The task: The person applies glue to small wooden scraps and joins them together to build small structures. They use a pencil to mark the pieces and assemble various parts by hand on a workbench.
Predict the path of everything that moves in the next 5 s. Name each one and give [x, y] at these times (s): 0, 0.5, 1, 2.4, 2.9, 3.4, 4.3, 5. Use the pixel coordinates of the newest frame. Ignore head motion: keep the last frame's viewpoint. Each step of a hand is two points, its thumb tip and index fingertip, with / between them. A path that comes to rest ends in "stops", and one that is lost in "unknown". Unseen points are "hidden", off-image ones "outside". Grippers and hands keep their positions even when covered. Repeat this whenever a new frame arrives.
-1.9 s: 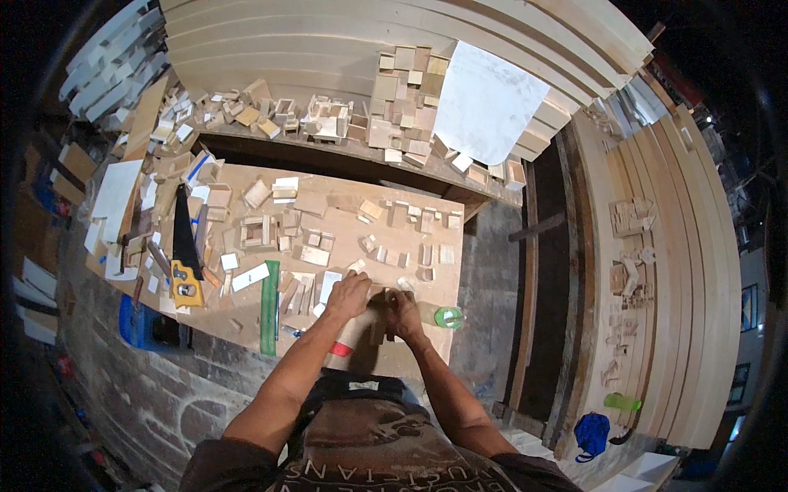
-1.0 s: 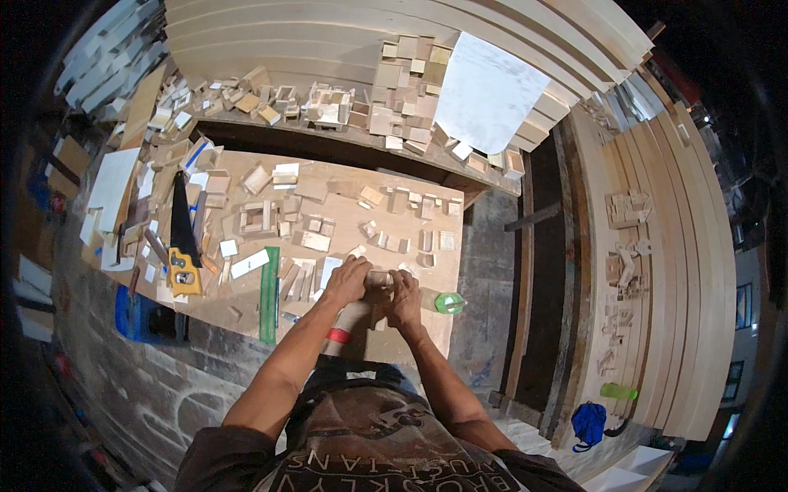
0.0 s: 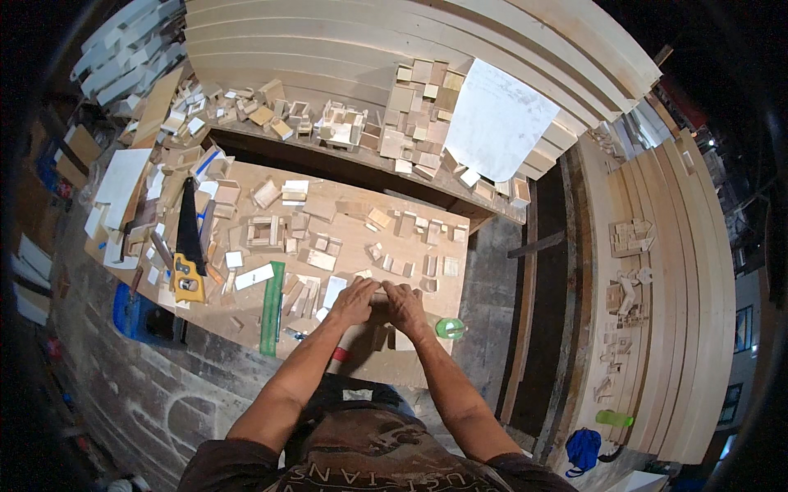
left hand: [366, 305]/[376, 286] [367, 308]/[375, 277] [363, 297]/[358, 295] [365, 296]/[366, 296] [365, 296]/[367, 296] [361, 297]/[358, 291] [365, 308]/[371, 285] [332, 314]/[327, 325]
right hand: [392, 303]/[386, 283] [388, 302]/[388, 279] [391, 301]/[394, 303] [386, 298]/[390, 301] [388, 299]/[392, 303] [393, 303]/[394, 304] [385, 310]/[388, 285] [396, 327]/[404, 330]

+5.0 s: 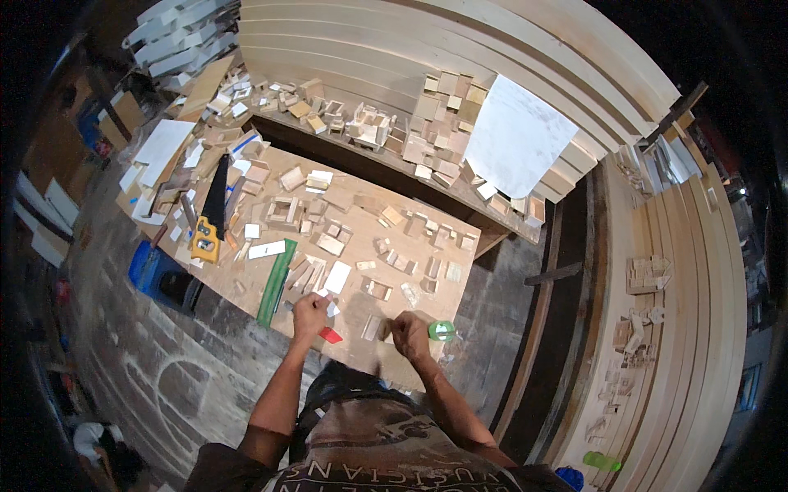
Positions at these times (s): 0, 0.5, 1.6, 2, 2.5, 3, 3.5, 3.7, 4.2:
left hand: [331, 298]/[325, 307] [349, 311]/[365, 322] [372, 299]/[385, 278] [357, 303]/[371, 278] [355, 291]/[356, 284] [363, 296]/[359, 294] stops
right hand: [390, 321]/[397, 326] [378, 331]/[378, 315] [402, 341]/[415, 329] [384, 315]/[392, 289] [389, 303]/[395, 295] [384, 303]/[385, 308] stops

